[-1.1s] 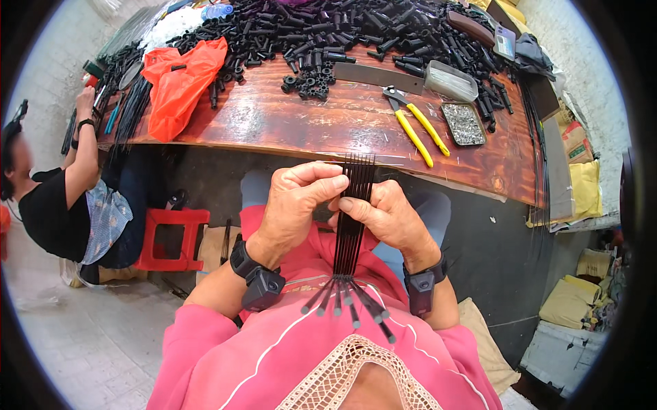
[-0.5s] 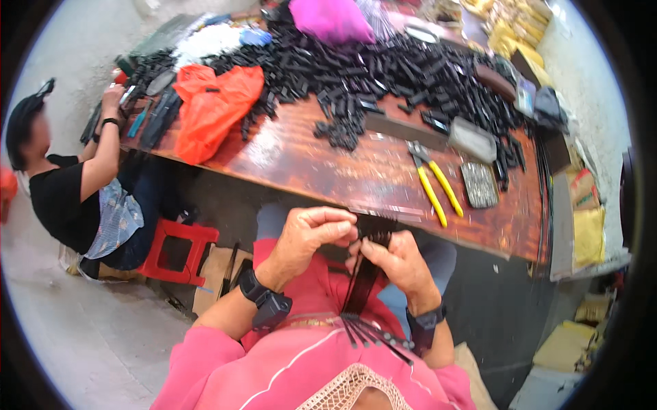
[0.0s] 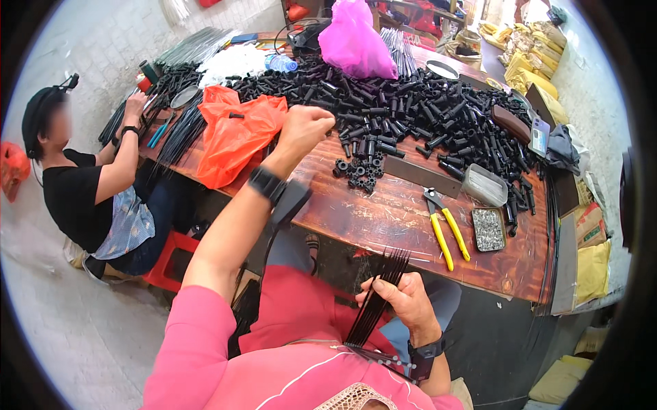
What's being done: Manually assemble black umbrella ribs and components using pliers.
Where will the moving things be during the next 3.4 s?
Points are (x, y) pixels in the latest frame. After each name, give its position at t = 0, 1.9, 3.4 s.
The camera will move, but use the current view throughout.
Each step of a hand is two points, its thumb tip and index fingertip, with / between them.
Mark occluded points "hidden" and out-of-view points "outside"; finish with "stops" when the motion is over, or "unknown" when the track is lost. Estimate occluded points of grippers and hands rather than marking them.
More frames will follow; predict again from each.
long black plastic runner sleeve: hidden (303, 155) (348, 235)
left hand: (331, 121)/(333, 122) (308, 161)/(302, 156) (365, 234)/(379, 214)

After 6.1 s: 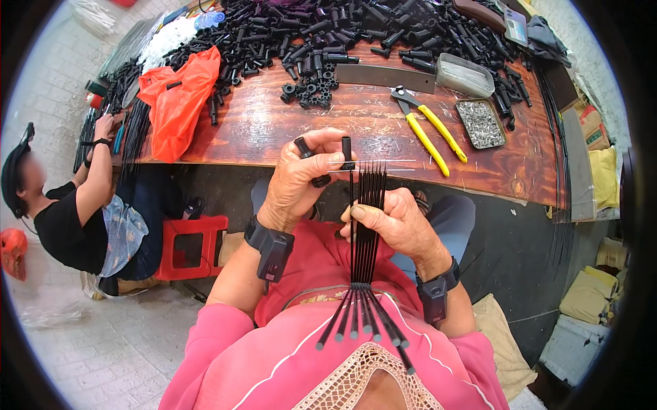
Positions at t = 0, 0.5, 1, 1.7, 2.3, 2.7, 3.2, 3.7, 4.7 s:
short black plastic notch cap: (347, 153) (346, 154) (343, 147) (339, 150) (340, 164) (337, 157) (340, 163) (347, 154) (368, 148)
long black plastic runner sleeve: (311, 162) (310, 167) (314, 176) (312, 179) (319, 189) (314, 185) (317, 188) (315, 181) (289, 168)
left hand: (336, 160)/(342, 135) (332, 163)/(342, 139) (340, 154)/(341, 142) (331, 158)/(334, 147) (326, 168)/(338, 159) (322, 164)/(333, 144) (327, 170)/(327, 134) (329, 161)/(327, 131) (281, 163)/(289, 142)
right hand: (353, 211)/(346, 219) (351, 209)/(346, 218) (350, 203)/(347, 213) (356, 184)/(359, 193) (356, 192)/(349, 198) (351, 188)/(353, 206) (350, 190)/(345, 200) (353, 171)/(349, 164) (368, 178)/(360, 156)

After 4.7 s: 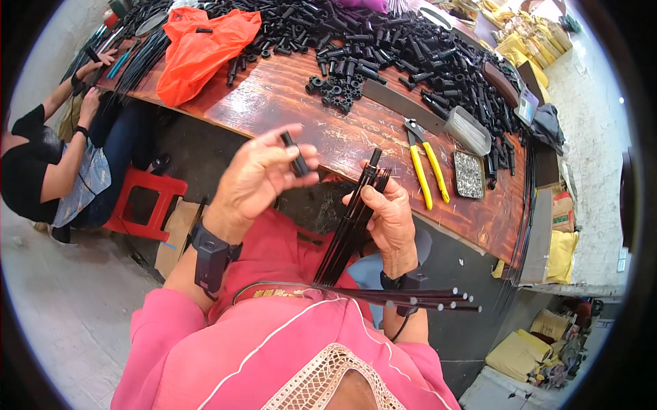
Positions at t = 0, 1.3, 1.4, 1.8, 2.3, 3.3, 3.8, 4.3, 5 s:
long black plastic runner sleeve: (295, 154) (368, 133) (367, 134) (368, 136) (366, 142) (363, 146) stops
left hand: (292, 146)/(302, 130) (371, 133)/(387, 118) (368, 134)/(387, 117) (368, 140)/(393, 122) (365, 181)/(392, 112) (353, 177)/(387, 126) (354, 178)/(387, 127) (346, 186)/(383, 136) (342, 191)/(380, 125)
right hand: (365, 188)/(361, 166) (359, 184)/(354, 178) (357, 185)/(354, 179) (357, 185)/(353, 179) (355, 192)/(348, 178) (352, 189)/(344, 174) (354, 189)/(345, 176) (348, 195)/(341, 179) (346, 197)/(340, 180)

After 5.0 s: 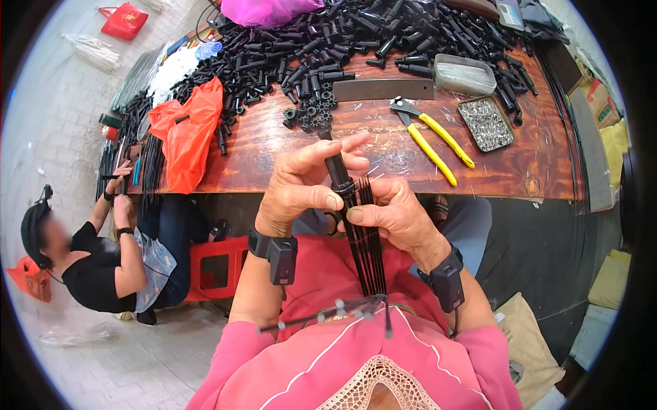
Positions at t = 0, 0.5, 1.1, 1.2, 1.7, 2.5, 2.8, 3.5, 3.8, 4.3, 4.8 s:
bundle of black umbrella ribs: (366, 249) (360, 250) (363, 249) (361, 250) (362, 254) (363, 250) (363, 251) (370, 241) (361, 246) (342, 218) (335, 224)
long black plastic runner sleeve: (336, 166) (342, 162) (361, 156) (362, 157) (369, 159) (362, 149) (364, 148) (369, 146) (356, 142) (319, 135) (309, 140)
left hand: (337, 215)/(335, 137) (338, 205)/(325, 141) (352, 203)/(363, 134) (352, 206)/(368, 136) (359, 208)/(375, 139) (353, 196)/(350, 134) (357, 195)/(355, 128) (337, 176)/(319, 118) (322, 357)/(356, 169) (323, 171)/(320, 158) (323, 163)/(319, 154)
right hand: (348, 217)/(338, 202) (355, 216)/(345, 203) (373, 210)/(360, 193) (375, 210)/(361, 193) (380, 212)/(366, 193) (376, 205)/(360, 174) (377, 207)/(360, 174) (375, 199)/(363, 180) (374, 194)/(361, 175) (328, 180)/(322, 168) (321, 187)/(316, 171)

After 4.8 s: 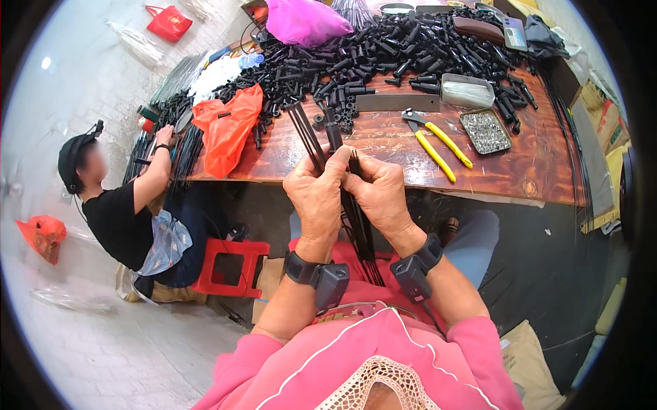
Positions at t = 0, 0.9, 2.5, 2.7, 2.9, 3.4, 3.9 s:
bundle of black umbrella ribs: (349, 205) (340, 203) (330, 201) (330, 200) (329, 201) (331, 199) (329, 191)
long black plastic runner sleeve: (334, 133) (320, 140) (309, 130) (310, 133) (309, 137) (309, 124) (304, 115)
left hand: (343, 151)/(341, 145) (319, 156)/(322, 155) (296, 146)/(315, 147) (297, 150)/(317, 149) (296, 153)/(315, 152) (310, 138)/(318, 141) (302, 129)/(313, 130)
right hand: (340, 172)/(337, 160) (338, 177)/(346, 193) (328, 167)/(326, 182) (329, 171)/(327, 186) (327, 173)/(326, 189) (327, 164)/(335, 181) (322, 157)/(332, 172)

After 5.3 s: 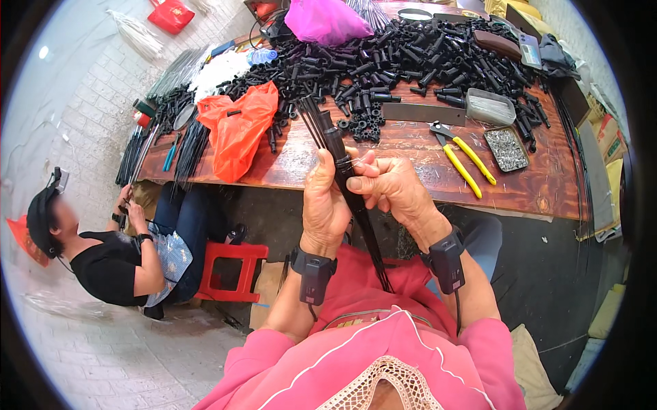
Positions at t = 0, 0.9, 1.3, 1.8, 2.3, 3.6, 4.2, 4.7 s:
bundle of black umbrella ribs: (354, 202) (363, 203) (367, 209) (371, 210) (361, 207) (352, 202) (351, 195) (368, 195)
long black plastic runner sleeve: (334, 140) (344, 145) (350, 152) (354, 161) (344, 154) (332, 154) (335, 142) (357, 144)
yellow-handled pliers: (459, 153) (459, 153) (459, 153) (459, 153) (459, 153) (453, 149) (449, 181) (416, 186)
left hand: (314, 150)/(348, 149) (325, 156)/(359, 156) (330, 156)/(373, 163) (325, 169)/(383, 167) (328, 166)/(368, 150) (311, 164)/(358, 185) (308, 148)/(374, 153) (326, 147)/(394, 161)
right hand: (350, 183)/(358, 183) (360, 183)/(373, 187) (367, 195)/(368, 155) (372, 209)/(377, 190) (367, 190)/(382, 188) (438, 169)/(449, 153) (433, 207)/(424, 191) (422, 199)/(419, 156)

